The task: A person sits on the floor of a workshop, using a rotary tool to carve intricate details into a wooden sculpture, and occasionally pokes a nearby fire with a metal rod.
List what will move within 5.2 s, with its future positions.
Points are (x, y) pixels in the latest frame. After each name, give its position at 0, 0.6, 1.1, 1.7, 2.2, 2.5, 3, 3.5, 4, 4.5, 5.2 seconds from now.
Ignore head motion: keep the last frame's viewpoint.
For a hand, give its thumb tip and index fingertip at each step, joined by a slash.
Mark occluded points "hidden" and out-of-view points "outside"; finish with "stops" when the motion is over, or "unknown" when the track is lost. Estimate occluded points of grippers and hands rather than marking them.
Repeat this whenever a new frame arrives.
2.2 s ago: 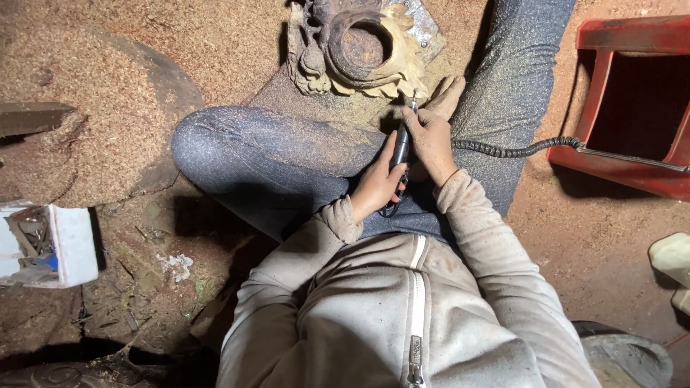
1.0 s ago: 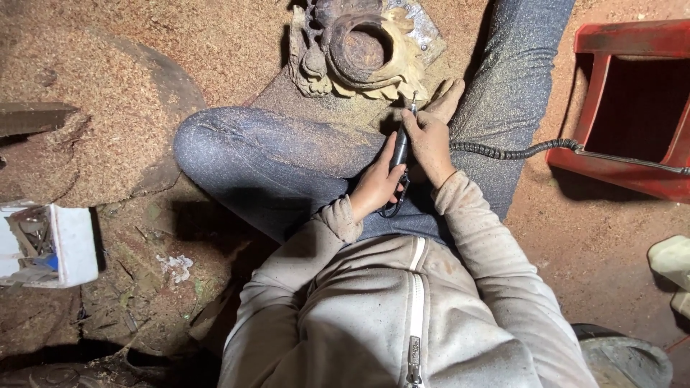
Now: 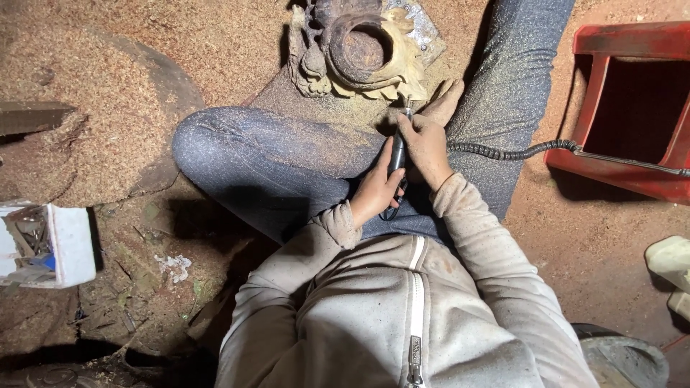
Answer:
left hand: (401, 171)/(390, 139) (401, 162)/(387, 131) (401, 162)/(386, 132) (398, 161)/(385, 129) (399, 164)/(386, 134) (397, 160)/(381, 132) (397, 159)/(383, 131) (396, 160)/(380, 131) stops

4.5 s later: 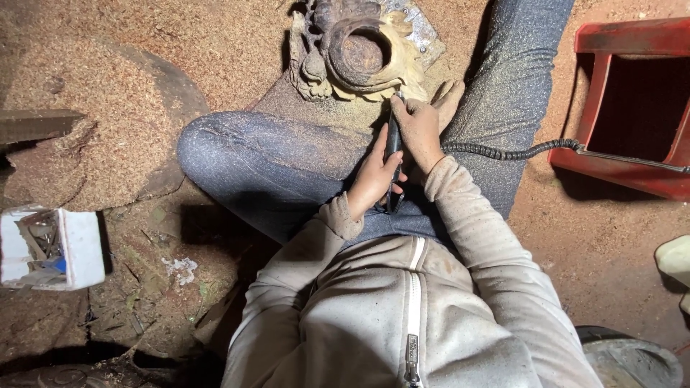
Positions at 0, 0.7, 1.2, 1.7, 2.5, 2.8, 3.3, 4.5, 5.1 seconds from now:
black rotary carving tool: (394, 139) (392, 142) (390, 142) (396, 151) (380, 150) (380, 149) (372, 146) (392, 154) (393, 149)
carved wooden sculpture: (356, 52) (356, 52) (356, 52) (356, 52) (356, 52) (356, 52) (356, 52) (327, 42) (322, 32)
left hand: (398, 153)/(382, 124) (396, 155)/(380, 126) (395, 157)/(379, 129) (401, 167)/(387, 137) (388, 159)/(364, 137) (388, 157)/(364, 136) (382, 155)/(362, 131) (297, 38)/(297, 35) (318, 12)/(289, 17)
right hand: (393, 100)/(400, 121) (392, 101)/(397, 125) (389, 102)/(394, 125) (398, 115)/(401, 135) (365, 114)/(378, 131) (364, 113)/(377, 128) (358, 106)/(363, 116) (398, 117)/(391, 136) (403, 109)/(394, 128)

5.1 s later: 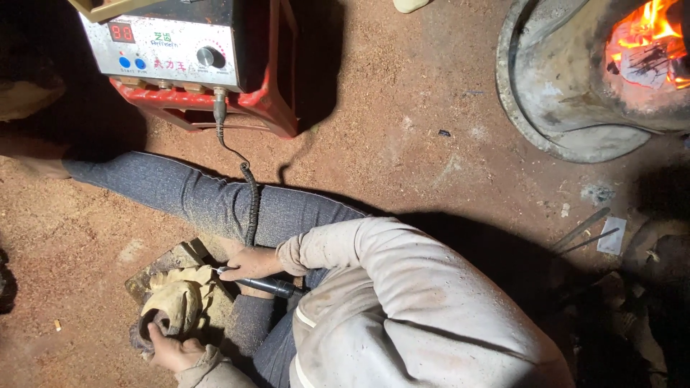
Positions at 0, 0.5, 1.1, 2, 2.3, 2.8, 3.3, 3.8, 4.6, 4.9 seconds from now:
black rotary carving tool: (262, 282) (264, 283) (245, 266) (251, 255) (256, 257) (244, 251) (242, 252) (242, 250) (233, 242) (235, 238)
carved wooden sculpture: (176, 309) (173, 307) (183, 294) stops
long flat metal rod: (580, 230) (580, 230) (580, 230) (596, 225) (556, 180) (613, 126) (604, 119) (588, 101) outside hidden
left hand: (147, 327)/(153, 340) (163, 329)/(144, 332) (268, 262)/(268, 265) (277, 249)/(267, 247) (283, 249)/(282, 261) (269, 245)/(264, 253) (267, 246)/(262, 253) (265, 242)/(261, 249) (260, 232)/(257, 240) (258, 229)/(255, 236)
right hand: (223, 278)/(244, 279) (221, 277)/(247, 274) (224, 253)/(238, 253) (542, 229)/(543, 233) (515, 220)/(520, 216) (614, 110)/(586, 121) (613, 102)/(592, 110) (592, 89)/(570, 98) outside outside

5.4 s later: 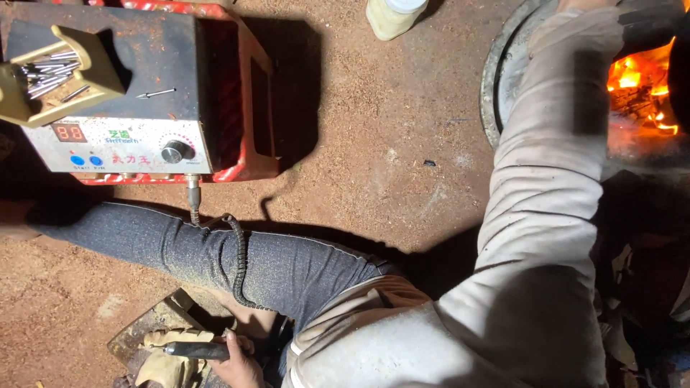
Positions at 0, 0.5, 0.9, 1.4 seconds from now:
black rotary carving tool: (203, 350) (203, 350) (204, 354) (192, 372)
long flat metal rod: hidden hidden (540, 164) (579, 150)
left hand: (228, 333)/(226, 342) (229, 334)/(226, 342) (230, 337)/(230, 344) (221, 349)/(221, 360)

